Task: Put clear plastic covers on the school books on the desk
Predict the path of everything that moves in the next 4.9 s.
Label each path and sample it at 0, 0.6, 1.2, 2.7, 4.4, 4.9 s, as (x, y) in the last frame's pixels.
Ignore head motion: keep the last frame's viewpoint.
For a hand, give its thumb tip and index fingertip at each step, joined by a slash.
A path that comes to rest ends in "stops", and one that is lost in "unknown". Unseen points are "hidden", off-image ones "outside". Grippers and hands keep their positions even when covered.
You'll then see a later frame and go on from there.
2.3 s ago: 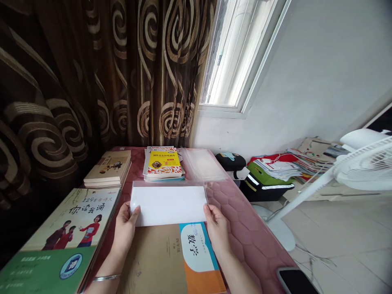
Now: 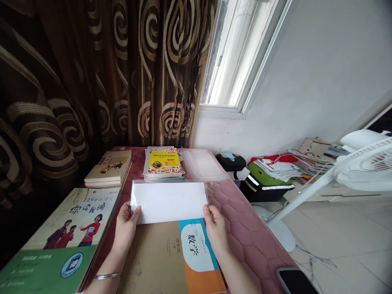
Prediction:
left hand: (141, 206)/(137, 204) (140, 205)/(137, 204) (140, 205)/(138, 204) (138, 203)/(133, 203) (137, 204)/(134, 215) (136, 212)/(133, 218)
right hand: (204, 206)/(205, 217) (204, 206)/(203, 215) (204, 206)/(205, 217) (205, 206)/(209, 206) unknown

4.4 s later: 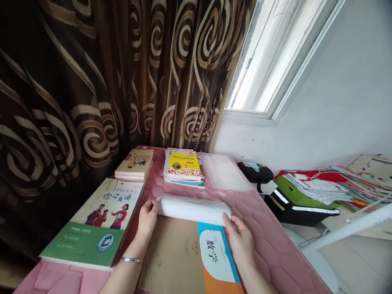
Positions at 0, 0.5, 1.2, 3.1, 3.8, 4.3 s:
clear plastic book cover: (192, 209) (190, 210) (194, 198) (190, 201) (192, 200) (195, 204)
left hand: (161, 198)/(156, 209) (158, 206)/(155, 212) (161, 199)/(156, 202) unknown

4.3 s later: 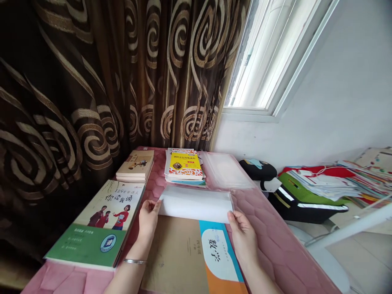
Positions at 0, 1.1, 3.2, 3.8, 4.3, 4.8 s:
clear plastic book cover: (196, 203) (195, 199) (193, 198) (191, 203) (191, 213) (193, 202)
right hand: (229, 212)/(226, 214) (229, 214)/(227, 214) (226, 211)/(226, 217) (225, 210)/(225, 222) (222, 216)/(226, 230) (226, 210)/(225, 218)

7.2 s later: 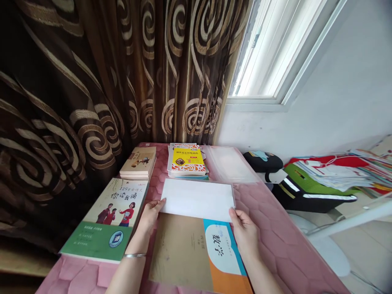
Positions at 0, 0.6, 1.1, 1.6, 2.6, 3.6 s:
clear plastic book cover: (198, 199) (195, 208) (195, 206) (196, 206) (194, 204) (191, 199)
left hand: (166, 199)/(163, 208) (164, 204)/(162, 213) (165, 200)/(165, 209) (166, 197)/(164, 206) (164, 199)/(163, 207) (205, 279)/(213, 264)
right hand: (229, 209)/(229, 217) (225, 211)/(227, 222) (226, 210)/(227, 220) (226, 208)/(225, 216) (225, 206)/(224, 216) (222, 198)/(221, 204)

